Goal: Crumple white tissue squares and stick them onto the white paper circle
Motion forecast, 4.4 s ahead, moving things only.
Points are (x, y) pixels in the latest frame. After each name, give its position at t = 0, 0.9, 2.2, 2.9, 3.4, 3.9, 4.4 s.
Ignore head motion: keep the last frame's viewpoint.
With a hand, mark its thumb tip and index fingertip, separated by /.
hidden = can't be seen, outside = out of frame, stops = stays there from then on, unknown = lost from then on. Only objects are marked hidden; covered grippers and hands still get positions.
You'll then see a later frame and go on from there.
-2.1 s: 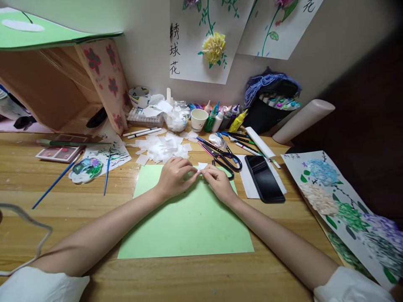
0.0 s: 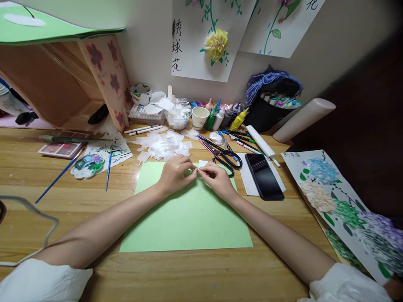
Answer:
left hand: (197, 170)/(195, 170) (198, 172)/(198, 172) (195, 162)/(191, 165) (176, 149)/(176, 150) (184, 153)/(184, 153) (188, 158)/(187, 153) (198, 168)/(196, 167)
right hand: (199, 172)/(196, 173) (200, 172)/(198, 175) (202, 169)/(202, 172) (203, 169)/(209, 177) (204, 168)/(201, 167) (205, 166)/(204, 169) (201, 167)/(199, 170)

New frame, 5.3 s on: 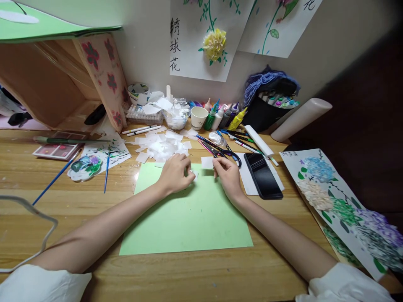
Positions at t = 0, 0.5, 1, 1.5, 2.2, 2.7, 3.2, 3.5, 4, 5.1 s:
small stack of white tissue squares: (207, 163) (200, 170) (198, 170) (200, 171) (199, 169) (202, 167) (206, 163) (201, 166) (201, 171) (204, 163)
left hand: (190, 171)/(190, 171) (198, 171)/(194, 170) (196, 168)/(192, 169) (197, 170)/(194, 170) (194, 168)/(192, 169) (191, 165)/(190, 166) (180, 156)/(179, 156) (192, 163)/(191, 160) (198, 169)/(196, 169) (173, 149)/(172, 149)
right hand: (213, 159)/(212, 165) (202, 167)/(198, 173) (200, 170)/(195, 169) (201, 169)/(198, 172) (202, 167)/(203, 172) (208, 163)/(209, 169) (211, 162)/(213, 168) (205, 167)/(207, 171) (203, 170)/(203, 174) (210, 164)/(210, 168)

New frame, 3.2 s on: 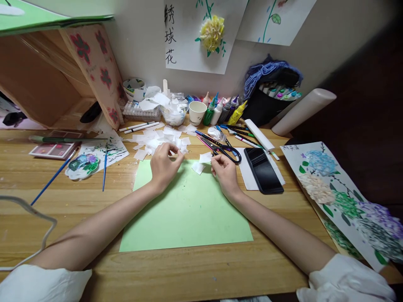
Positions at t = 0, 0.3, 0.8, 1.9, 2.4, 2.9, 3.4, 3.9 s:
small stack of white tissue squares: (205, 159) (200, 162) (199, 167) (203, 159) (200, 167) (199, 167) (200, 165) (198, 161)
left hand: (178, 152)/(177, 152) (191, 160)/(190, 156) (197, 166)/(195, 165) (171, 146)/(170, 145) (198, 167)/(196, 163) (196, 164)/(196, 163) (197, 167)/(196, 163) (195, 160)/(190, 165)
right hand: (210, 158)/(212, 163) (204, 163)/(206, 167) (201, 166)/(202, 171) (209, 160)/(210, 164) (202, 165)/(201, 168) (202, 164)/(202, 165) (203, 164)/(205, 166) (200, 166)/(201, 168)

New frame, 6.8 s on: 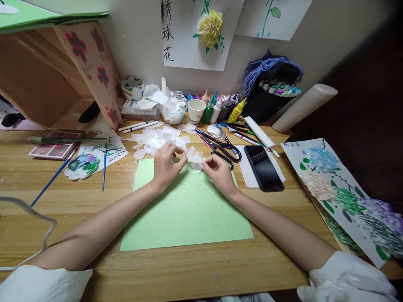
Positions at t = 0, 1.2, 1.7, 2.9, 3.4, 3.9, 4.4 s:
left hand: (185, 154)/(184, 156) (177, 147)/(176, 139) (197, 169)/(194, 170) (192, 162)/(192, 170) (194, 164)/(195, 160) (198, 167)/(196, 165) (197, 166)/(196, 165)
right hand: (202, 164)/(205, 166) (203, 168)/(201, 170) (202, 164)/(201, 165) (199, 165)/(200, 165) (200, 163)/(201, 166) (201, 163)/(198, 167) (199, 165)/(196, 167)

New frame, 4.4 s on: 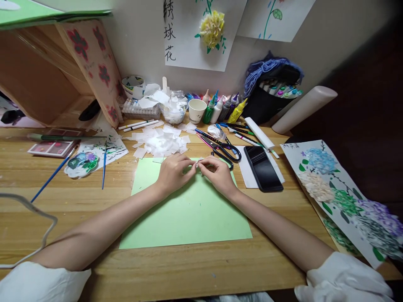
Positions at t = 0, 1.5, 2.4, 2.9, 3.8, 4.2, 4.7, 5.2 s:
small stack of white tissue squares: (196, 164) (199, 165) (199, 162) (198, 159) (199, 161) (204, 157) (198, 163) (199, 162)
left hand: (197, 165)/(196, 165) (197, 168)/(197, 167) (194, 165)/(193, 168) (187, 162)/(186, 163) (185, 154)/(185, 160) (186, 159)/(185, 158) (197, 167)/(200, 163) (197, 163)/(196, 165)
right hand: (199, 165)/(196, 166) (199, 166)/(201, 169) (199, 167)/(202, 170) (202, 165)/(205, 166) (204, 167)/(206, 168) (206, 163)/(208, 164) (201, 164)/(200, 166) (202, 162)/(201, 165)

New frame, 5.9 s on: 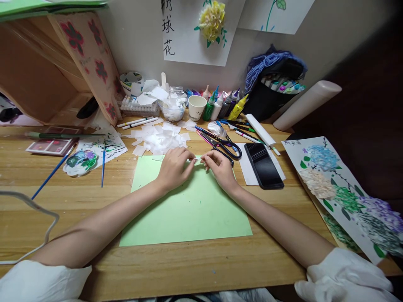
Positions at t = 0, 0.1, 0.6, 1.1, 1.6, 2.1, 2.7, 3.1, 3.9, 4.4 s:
right hand: (204, 156)/(203, 159) (204, 157)/(203, 156) (199, 160)/(200, 163) (200, 159)/(200, 169) (198, 163)/(195, 164) (199, 161)/(195, 165) (197, 164)/(195, 165) (198, 164)/(196, 165) (199, 162)/(197, 164) (200, 163)/(199, 166)

